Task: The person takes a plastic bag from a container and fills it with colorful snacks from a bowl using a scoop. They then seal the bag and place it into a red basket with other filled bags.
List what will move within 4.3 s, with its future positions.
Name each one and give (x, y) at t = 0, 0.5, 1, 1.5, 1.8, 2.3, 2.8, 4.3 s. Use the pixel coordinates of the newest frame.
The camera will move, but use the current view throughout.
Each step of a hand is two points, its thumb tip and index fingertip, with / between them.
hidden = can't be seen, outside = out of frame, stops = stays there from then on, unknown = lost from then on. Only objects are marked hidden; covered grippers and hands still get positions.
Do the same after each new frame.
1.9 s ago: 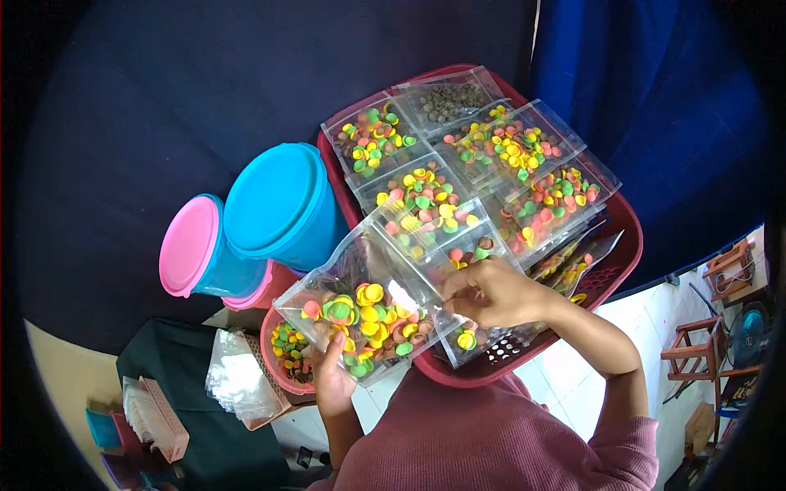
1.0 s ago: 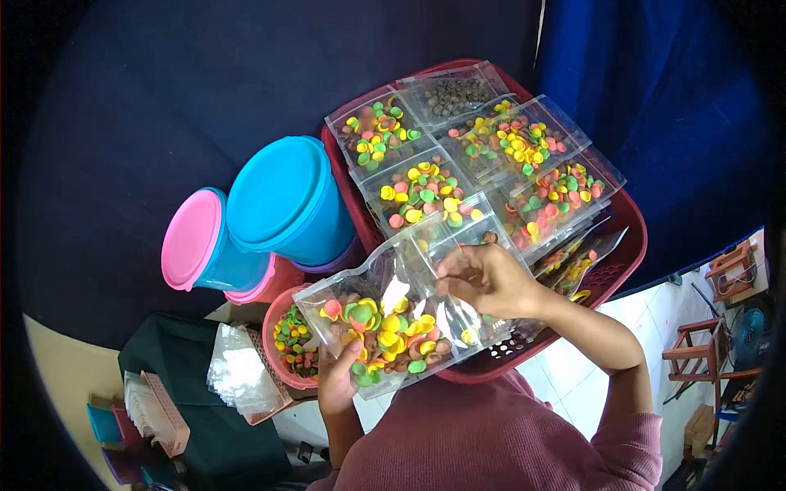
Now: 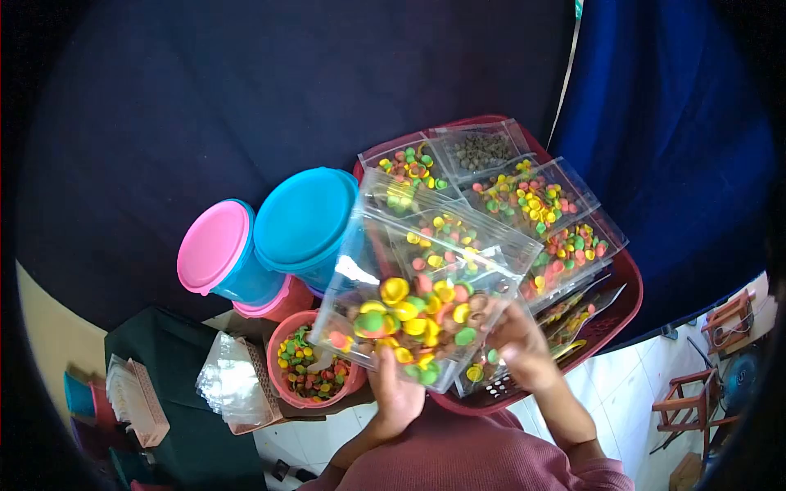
clear zip bag filled with colorful snacks: (415, 295) (550, 231) (620, 187) (571, 220) (491, 221) (510, 285) (546, 297) (425, 309)
clear zip bag filled with colorful snacks: (575, 322) (575, 322) (575, 322) (575, 322) (575, 322) (575, 322) hidden (561, 334)
left hand: (386, 348)/(393, 316) (343, 349)/(334, 311) (398, 360)/(394, 328) (454, 366)/(448, 345) (439, 338)/(434, 316) (480, 343)/(456, 303) (523, 358)/(497, 310) (422, 374)/(383, 344)
right hand: (502, 343)/(492, 299) (570, 273)/(574, 245) (653, 214)/(641, 203) (604, 212)/(588, 206) (533, 206)/(522, 195) (538, 255)/(527, 237) (576, 298)/(571, 251) (562, 336)/(545, 339)

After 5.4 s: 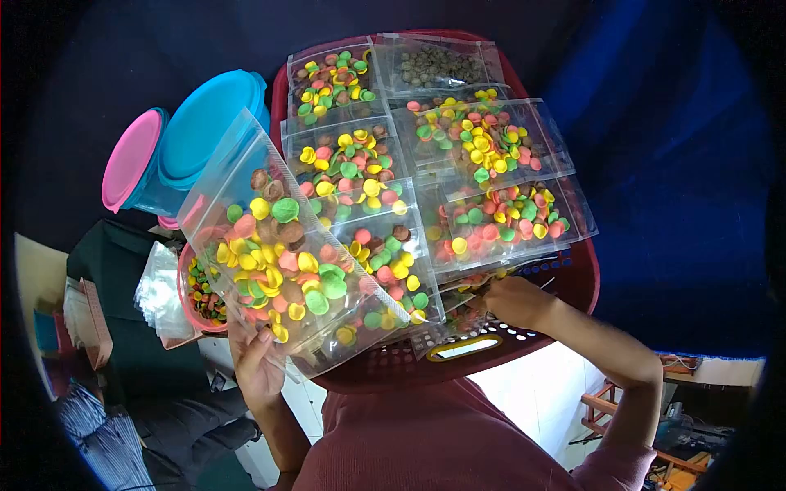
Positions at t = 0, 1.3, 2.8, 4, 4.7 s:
clear zip bag filled with colorful snacks: (280, 255) (435, 260) (451, 263) (445, 264) (445, 264)
clear plastic zip bag: hidden hidden (245, 277) (196, 418) hidden
left hand: (260, 332)/(236, 291) (415, 331)/(385, 270) (303, 392)/(261, 342) (215, 466)/(209, 458) (154, 385)/(153, 379)
right hand: (490, 306)/(483, 303) (538, 306)/(533, 264) (465, 315)/(475, 279) (230, 458)/(221, 445) (180, 379)/(179, 366)

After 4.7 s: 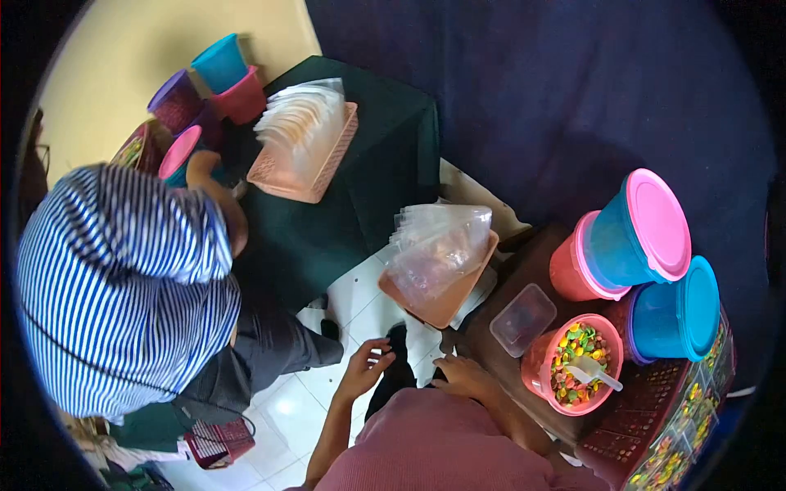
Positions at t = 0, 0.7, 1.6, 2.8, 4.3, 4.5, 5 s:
clear plastic zip bag: hidden hidden hidden (459, 291) (553, 355) (558, 361) (576, 371)
left hand: (392, 356)/(387, 340) (398, 285)/(391, 264) (412, 274)/(408, 273) (447, 308)/(467, 270) (541, 410)/(580, 346) (547, 409)/(577, 345) (561, 410)/(589, 353)
right hand: (435, 382)/(438, 365) (425, 332)/(438, 324) (415, 303)/(433, 291) (467, 278)/(451, 289) (553, 371)/(573, 345) (562, 367)/(567, 356) (583, 379)/(592, 369)

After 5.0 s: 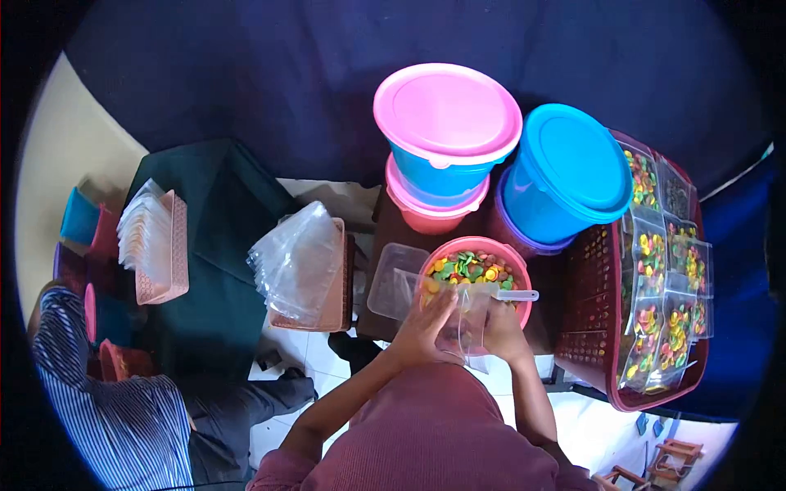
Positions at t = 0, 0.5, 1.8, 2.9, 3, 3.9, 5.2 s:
clear plastic zip bag: (450, 317) (442, 334) (381, 284) (426, 292) (392, 287) (417, 313) (389, 320)
translucent plastic scoop: (497, 295) (497, 295) (521, 289) (430, 278) (395, 297) (399, 313) (404, 320)
left hand: (461, 362)/(451, 291) (446, 358)/(437, 308) (405, 331)/(379, 253) (362, 318)/(363, 290) (374, 313)/(376, 289) (386, 310)/(341, 257) (397, 375)/(348, 297)
right hand: (463, 321)/(469, 304) (469, 321)/(476, 310) (588, 293)/(584, 299) (486, 334)/(467, 310) (466, 347)/(440, 322) (458, 346)/(447, 331) (465, 348)/(452, 330)

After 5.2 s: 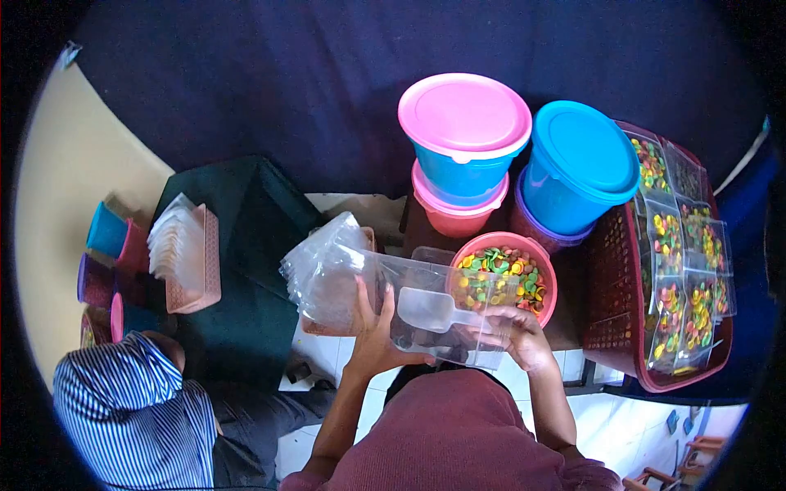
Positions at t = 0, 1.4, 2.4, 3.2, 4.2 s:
clear plastic zip bag: (424, 307) (393, 367) (420, 314) (413, 297) (412, 308)
translucent plastic scoop: (436, 312) (451, 369) (522, 243) (513, 262) (510, 272)
left hand: (432, 362)/(385, 286) (412, 410)/(381, 339) (450, 347)/(389, 294) (420, 343)/(399, 264) (427, 352)/(403, 279)
right hand: (496, 330)/(483, 313) (502, 366)/(498, 359) (560, 246)/(540, 246) (554, 249)/(535, 257) (534, 246)/(523, 255)

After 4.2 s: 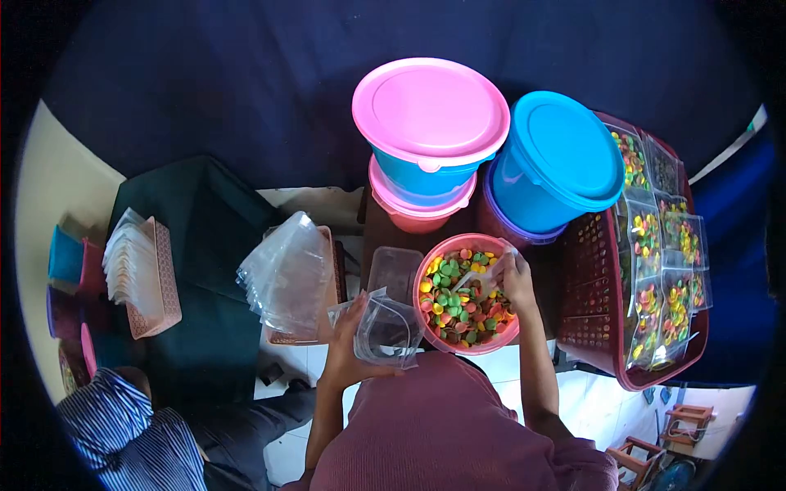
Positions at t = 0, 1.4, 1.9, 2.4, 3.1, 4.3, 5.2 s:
clear plastic zip bag: (381, 331) (395, 330) (411, 320) (399, 325) (383, 330) hidden (391, 315)
translucent plastic scoop: (481, 277) (480, 287) (480, 282) (439, 324) (484, 254) (479, 301) (453, 285)
left hand: (401, 376)/(367, 300) (411, 375)/(389, 300) (442, 361)/(404, 289) (436, 366)/(405, 292) (413, 373)/(379, 300) unknown
right hand: (508, 249)/(496, 258) (512, 254)/(501, 265) (525, 234)/(513, 243) (459, 298)/(457, 292) (522, 250)/(511, 252) (480, 255)/(477, 261) (478, 235)/(472, 250)

